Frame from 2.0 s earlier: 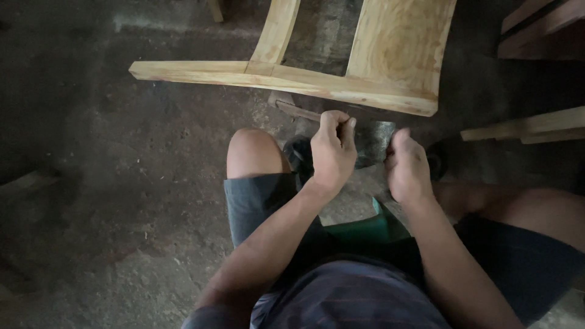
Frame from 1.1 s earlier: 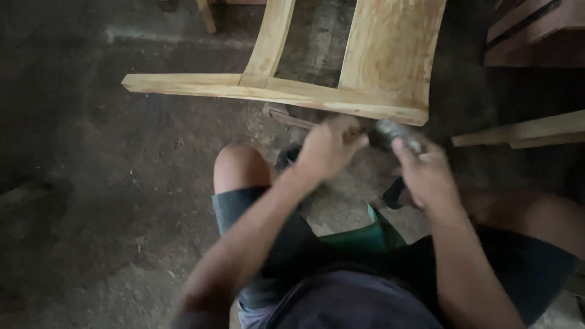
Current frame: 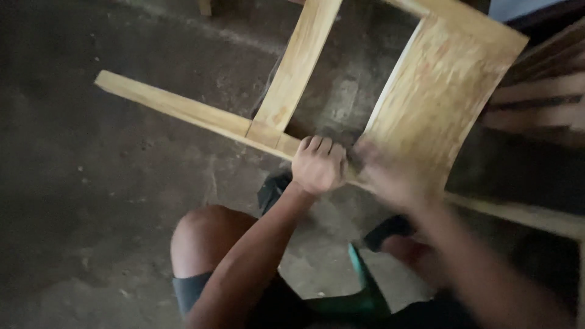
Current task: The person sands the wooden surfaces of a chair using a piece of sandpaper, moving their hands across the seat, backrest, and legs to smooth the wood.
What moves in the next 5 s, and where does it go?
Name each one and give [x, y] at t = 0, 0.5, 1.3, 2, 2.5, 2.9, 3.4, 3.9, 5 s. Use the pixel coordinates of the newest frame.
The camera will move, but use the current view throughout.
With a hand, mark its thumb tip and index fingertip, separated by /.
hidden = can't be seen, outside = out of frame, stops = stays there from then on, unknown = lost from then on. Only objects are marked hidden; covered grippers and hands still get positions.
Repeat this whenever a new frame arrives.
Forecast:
light wooden chair back frame: [411, 87] [403, 100] [405, 96] [389, 64] [392, 77] [389, 79] [394, 89] [397, 83] [344, 106]
folded sandpaper piece: [358, 157] [391, 127] [412, 103] [391, 93] [420, 85] [419, 88] [432, 60] [435, 37] hidden
left hand: [342, 161]/[337, 160] [339, 158]/[335, 159] [348, 160]/[342, 159] [350, 155]/[339, 155] [352, 162]/[341, 159] [355, 161]/[345, 156] [358, 161]/[347, 159] [355, 161]/[345, 155] [389, 184]/[394, 158]
right hand: [388, 145]/[378, 125] [380, 152]/[385, 133] [400, 112]/[405, 108] [382, 96]/[389, 84] [405, 97]/[412, 85] [410, 94]/[420, 93] [419, 78]/[426, 74] [425, 49]/[429, 42] [401, 198]/[395, 182]

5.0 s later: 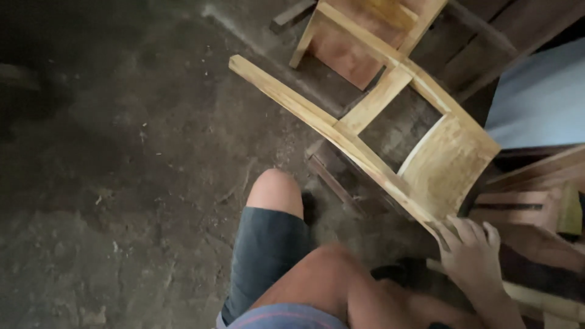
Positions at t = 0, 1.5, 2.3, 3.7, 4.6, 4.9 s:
light wooden chair back frame: [425, 151] [447, 173] [447, 172] [444, 168] [454, 168] [454, 170]
folded sandpaper piece: hidden [414, 218] [420, 227] [464, 155] [425, 181] [409, 190]
left hand: [442, 215]/[448, 200] [392, 192]/[387, 186] [405, 178]/[386, 184] [408, 176]/[395, 180] [402, 177]/[392, 178] [402, 175]/[391, 179]
right hand: [440, 236]/[438, 222] [412, 227]/[410, 212] [419, 244]/[416, 223] [442, 163]/[450, 148] [413, 199]/[410, 178] [399, 196]/[404, 180]

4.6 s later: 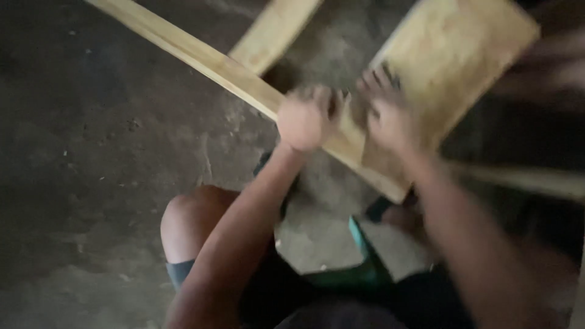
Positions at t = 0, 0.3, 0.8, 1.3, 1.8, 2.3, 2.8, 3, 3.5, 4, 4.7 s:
light wooden chair back frame: [407, 55] [407, 58] [397, 64] [396, 63] [398, 56] [402, 41] [401, 46] [398, 46] [401, 46] [400, 43] [398, 57]
folded sandpaper piece: [381, 79] [362, 101] [373, 106] [346, 123] [416, 55] [424, 52] [452, 16] [421, 51] [441, 25] [442, 25] outside
right hand: [372, 109]/[361, 82] [351, 115]/[352, 90] [380, 120]/[375, 104] [353, 144]/[349, 130] [408, 70]/[400, 56] [434, 65]/[426, 52] [435, 43]/[449, 10] [410, 61]/[426, 36] [425, 40]/[438, 14] [427, 30]/[445, 9] [427, 10]/outside

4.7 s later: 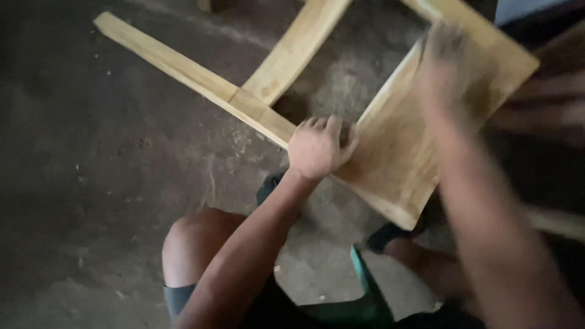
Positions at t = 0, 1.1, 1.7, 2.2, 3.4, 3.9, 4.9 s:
light wooden chair back frame: [404, 96] [388, 92] [371, 102] [393, 111] [393, 126] [389, 132] [388, 125]
folded sandpaper piece: [441, 41] [385, 209] [368, 198] [368, 217] [440, 183] [383, 217] [387, 208]
left hand: [352, 130]/[337, 133] [312, 139]/[302, 128] [344, 227]/[331, 210] [338, 162]/[334, 139] [341, 142]/[329, 153] [342, 145]/[327, 154] [341, 142]/[328, 146]
right hand: [429, 52]/[440, 31] [372, 233]/[377, 206] [359, 221]/[352, 192] [362, 231]/[351, 216] [423, 201]/[415, 188] [393, 226]/[381, 220] [396, 229]/[386, 218]

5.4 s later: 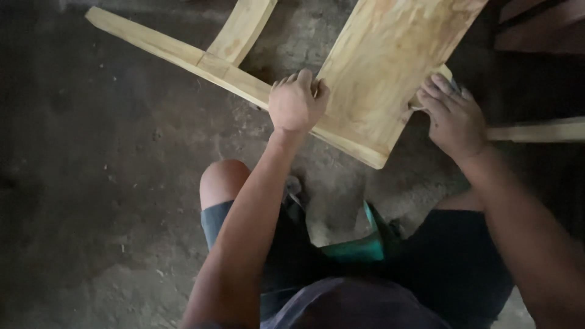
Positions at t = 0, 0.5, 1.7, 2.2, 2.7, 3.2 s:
light wooden chair back frame: [361, 46] [357, 51] [364, 31] [364, 34] [366, 30] [364, 39]
folded sandpaper piece: [432, 87] [398, 131] [425, 117] [405, 116] [403, 129] [415, 101]
left hand: [324, 80]/[311, 86] [322, 74]/[308, 83] [320, 68]/[307, 80] [321, 68]/[311, 79] stops
right hand: [425, 106]/[418, 93] [413, 125]/[403, 115] [427, 118]/[437, 120] [391, 121]/[402, 103] [401, 100]/[418, 100] [406, 101]/[411, 97]

